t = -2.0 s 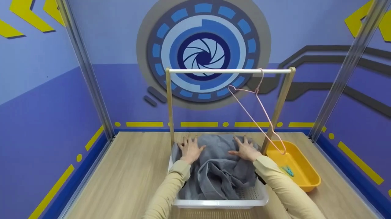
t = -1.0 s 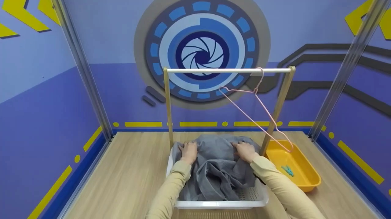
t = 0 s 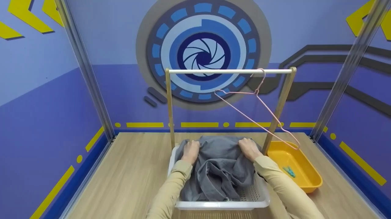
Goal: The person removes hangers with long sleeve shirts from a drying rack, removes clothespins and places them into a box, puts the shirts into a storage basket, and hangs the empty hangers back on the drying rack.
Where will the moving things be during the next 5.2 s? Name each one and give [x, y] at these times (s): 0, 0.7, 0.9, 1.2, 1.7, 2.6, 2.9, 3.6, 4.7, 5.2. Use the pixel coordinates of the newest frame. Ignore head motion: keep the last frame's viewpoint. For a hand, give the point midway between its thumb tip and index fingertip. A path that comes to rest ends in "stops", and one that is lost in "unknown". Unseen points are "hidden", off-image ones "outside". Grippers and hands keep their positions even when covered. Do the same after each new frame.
gray long sleeve shirt: [218, 167] [217, 160] [217, 157] [218, 154] [219, 155] [221, 167] stops
left hand: [199, 148] [198, 139] [200, 137] [203, 134] [212, 131] [218, 143] [218, 150] [217, 165] [214, 143] [212, 143]
right hand: [243, 148] [240, 137] [238, 132] [234, 131] [232, 130] [227, 143] [226, 150] [223, 166] [225, 145] [225, 143]

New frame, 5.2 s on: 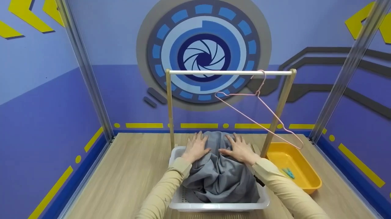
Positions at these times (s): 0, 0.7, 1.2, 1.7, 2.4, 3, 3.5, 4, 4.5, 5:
gray long sleeve shirt: [219, 169] [219, 170] [217, 170] [218, 170] [219, 169] [218, 170] [220, 172] [222, 175] stops
left hand: [211, 144] [212, 147] [212, 151] [210, 150] [209, 149] [211, 152] [217, 160] [220, 171] [220, 178] [216, 179]
right hand: [225, 144] [223, 147] [223, 152] [228, 148] [230, 152] [233, 155] [234, 163] [241, 172] [239, 178] [240, 180]

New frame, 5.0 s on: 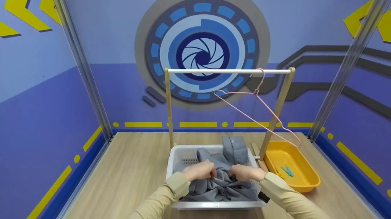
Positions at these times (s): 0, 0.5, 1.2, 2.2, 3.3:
left hand: [215, 178] [211, 182] [214, 167] [211, 172] unknown
right hand: [239, 178] [239, 182] [234, 163] [236, 148] unknown

